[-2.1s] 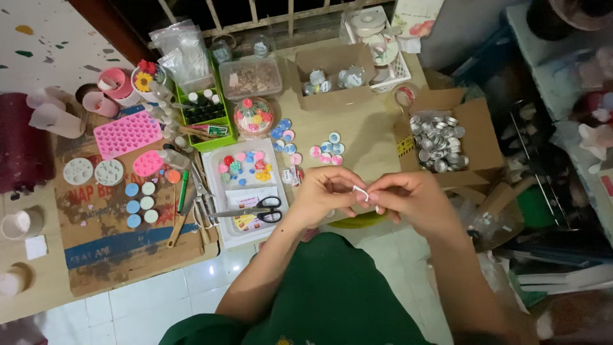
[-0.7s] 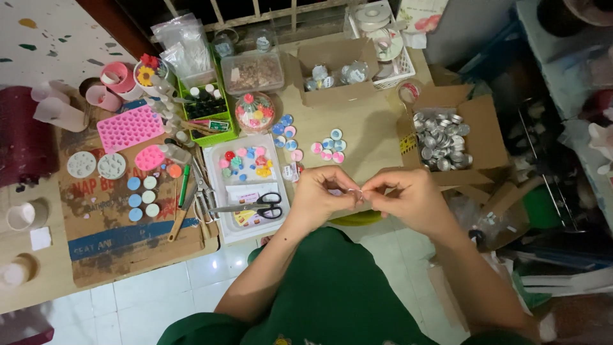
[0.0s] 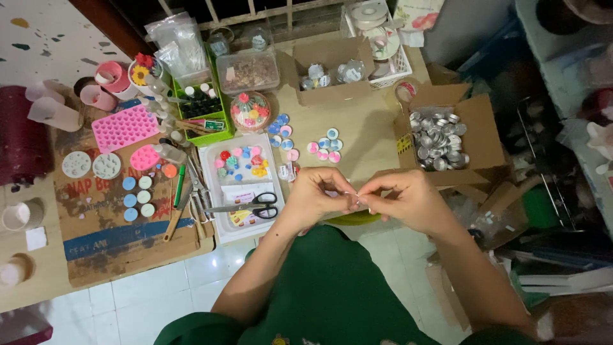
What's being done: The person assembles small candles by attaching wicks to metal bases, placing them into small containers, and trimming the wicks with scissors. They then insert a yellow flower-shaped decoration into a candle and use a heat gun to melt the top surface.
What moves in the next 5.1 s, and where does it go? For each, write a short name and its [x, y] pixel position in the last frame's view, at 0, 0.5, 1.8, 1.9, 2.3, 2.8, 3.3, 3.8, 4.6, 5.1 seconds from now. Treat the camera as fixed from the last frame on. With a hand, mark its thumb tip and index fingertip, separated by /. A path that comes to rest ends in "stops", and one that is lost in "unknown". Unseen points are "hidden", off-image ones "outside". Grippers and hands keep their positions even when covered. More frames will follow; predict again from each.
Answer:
small white label sticker: [355, 196] [355, 188] [364, 205] [364, 206] [362, 209] [358, 206] [361, 210] [354, 211] [334, 179] [339, 175]
left hand: [353, 204]/[353, 192] [356, 195]/[353, 185] [358, 209]/[357, 206] [357, 209]/[356, 205] [360, 208]/[356, 205] [359, 214]/[360, 206] [359, 212]/[358, 208] [360, 212]/[359, 208] [350, 183]/[350, 181] [337, 164]/[350, 174]
right hand: [367, 203]/[363, 200] [364, 190]/[363, 189] [372, 206]/[371, 205] [374, 206]/[367, 206] [373, 197]/[367, 205] [375, 208]/[373, 210] [376, 207]/[369, 212] [375, 200]/[371, 216] [370, 169]/[371, 173] [375, 165]/[375, 162]

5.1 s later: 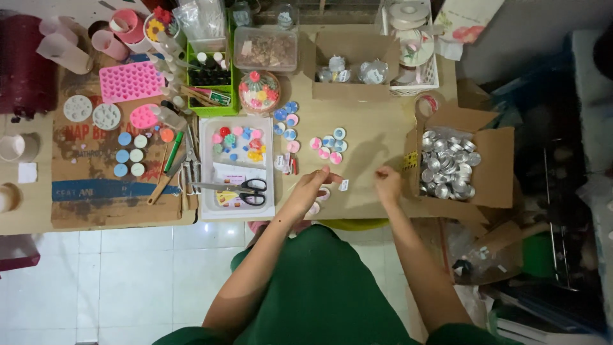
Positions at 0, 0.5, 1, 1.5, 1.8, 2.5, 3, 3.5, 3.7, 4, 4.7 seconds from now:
white and purple tealight candle: hidden hidden [302, 195] [301, 189] [334, 175] [337, 196] [337, 199] [340, 201] stops
small white label sticker: [326, 179] [333, 176] [348, 191] [372, 213] [372, 189] [334, 206] stops
left hand: [326, 166]/[339, 179] [325, 160]/[334, 175] [303, 199]/[304, 179] [303, 198]/[303, 185] [321, 171]/[337, 159] [322, 188]/[347, 184] [328, 192]/[348, 184] [333, 194]/[348, 189] stops
right hand: [375, 174]/[375, 171] [339, 176]/[341, 175] [353, 190]/[354, 191] [379, 218]/[378, 217] [377, 191]/[381, 190] [341, 207]/[346, 206] [340, 200]/[348, 197] [348, 200]/[356, 192] [342, 201]/[354, 192] stops

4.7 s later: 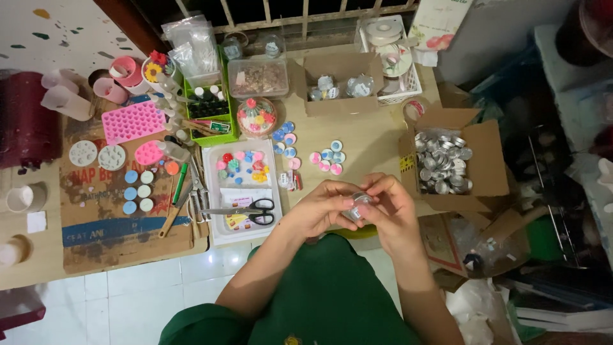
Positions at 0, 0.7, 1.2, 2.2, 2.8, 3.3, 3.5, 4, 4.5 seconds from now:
white and purple tealight candle: [358, 208] [361, 206] [362, 189] [362, 181] [361, 191] [338, 188] [301, 186] [182, 202] [192, 184]
black-handled scissors: [244, 212] [244, 212] [244, 212] [244, 212] [244, 212] [244, 212] [244, 212] [260, 206] [279, 199]
left hand: [353, 200]/[363, 194] [353, 199]/[365, 192] [361, 192]/[365, 175] [374, 199]/[361, 163] [365, 208]/[349, 156] [343, 204]/[327, 153] [317, 204]/[292, 152] [171, 210]/[182, 187] [174, 188]/[196, 165]
right hand: [360, 207]/[373, 194] [360, 202]/[374, 188] [347, 206]/[366, 189] [369, 208]/[377, 171] [378, 202]/[380, 177] [340, 185]/[344, 184] [304, 181]/[306, 180] [260, 216]/[257, 204] [284, 206]/[278, 186]

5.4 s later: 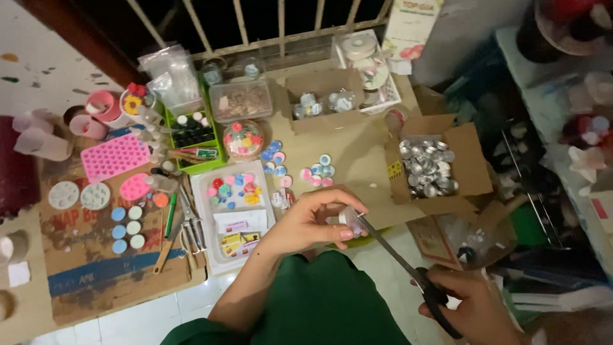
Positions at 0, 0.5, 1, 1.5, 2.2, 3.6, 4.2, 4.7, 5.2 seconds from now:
white and purple tealight candle: [352, 221] [369, 220] [376, 218] [342, 187] [310, 210] [344, 206] [346, 200] [338, 200] [322, 187]
black-handled scissors: [407, 267] [420, 271] [423, 273] [394, 224] [372, 207] [366, 176] stops
left hand: [351, 235]/[362, 213] [367, 231]/[379, 209] [375, 231]/[389, 208] [339, 195]/[340, 173] [312, 216]/[302, 202] [336, 211]/[347, 190] [342, 206]/[349, 186] [331, 204]/[336, 184] [328, 194]/[323, 179]
right hand: [423, 312]/[427, 289] [432, 313]/[434, 287] [428, 313]/[426, 294] [393, 242]/[399, 246] [370, 225]/[380, 226] [351, 206]/[364, 205] [349, 197]/[363, 203] [344, 202]/[355, 194] [375, 190]/[379, 193]

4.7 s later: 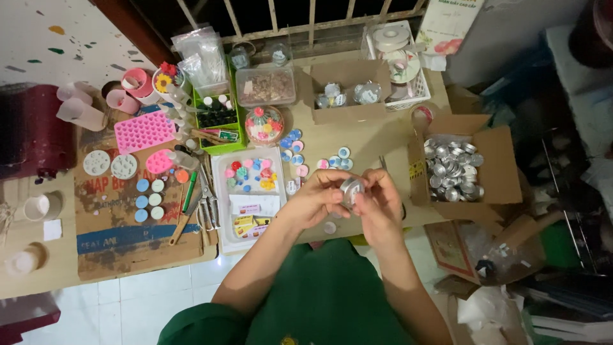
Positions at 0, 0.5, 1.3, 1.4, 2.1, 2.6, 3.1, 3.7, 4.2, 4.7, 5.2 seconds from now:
white and purple tealight candle: [351, 192] [338, 179] [322, 184] stops
small white label sticker: hidden [333, 203] [333, 203] [333, 203] [329, 197] hidden hidden [342, 173] [362, 183] [360, 193] [360, 200]
left hand: [344, 195]/[351, 176] [344, 187]/[339, 172] [311, 209]/[310, 213] [318, 219]/[313, 214] [323, 231]/[317, 209] [310, 217]/[306, 204] [299, 215]/[296, 202] [346, 177]/[344, 170] [358, 182]/[356, 175] [357, 194]/[358, 187] [357, 206]/[357, 194]
right hand: [356, 193]/[368, 186] [391, 186]/[394, 190] [336, 223]/[336, 207] [335, 223]/[336, 208] [330, 201]/[335, 191] [328, 196]/[331, 193] [330, 198]/[332, 196] [342, 173]/[342, 172] [363, 189]/[365, 186] [365, 197]/[364, 195] [365, 209]/[364, 206]

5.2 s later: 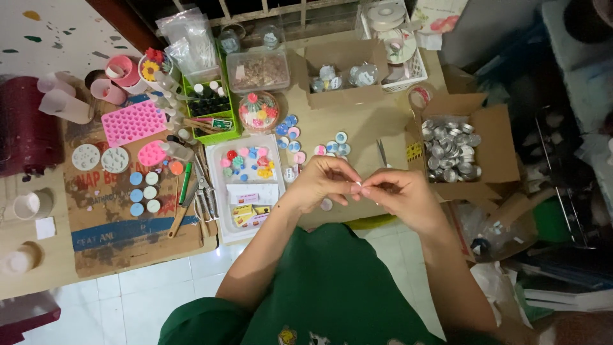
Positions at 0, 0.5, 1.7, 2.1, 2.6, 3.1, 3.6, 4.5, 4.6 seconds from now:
small white label sticker: [359, 184] [361, 188] [360, 191] [359, 190] [364, 195] [335, 191] [342, 177] [406, 201] [412, 195]
left hand: [357, 190]/[356, 178] [357, 195]/[356, 184] [357, 197]/[356, 185] [358, 195]/[356, 184] [366, 201]/[369, 192] [336, 184]/[334, 182] [330, 162]/[336, 172] [332, 191]/[336, 183] [344, 183]/[343, 174]
right hand: [365, 192]/[364, 190] [368, 197]/[363, 192] [369, 199]/[364, 198] [368, 198]/[364, 192] [369, 196]/[377, 198] [372, 163]/[369, 171] [345, 175]/[343, 168] [403, 202]/[405, 200] [409, 194]/[411, 192]

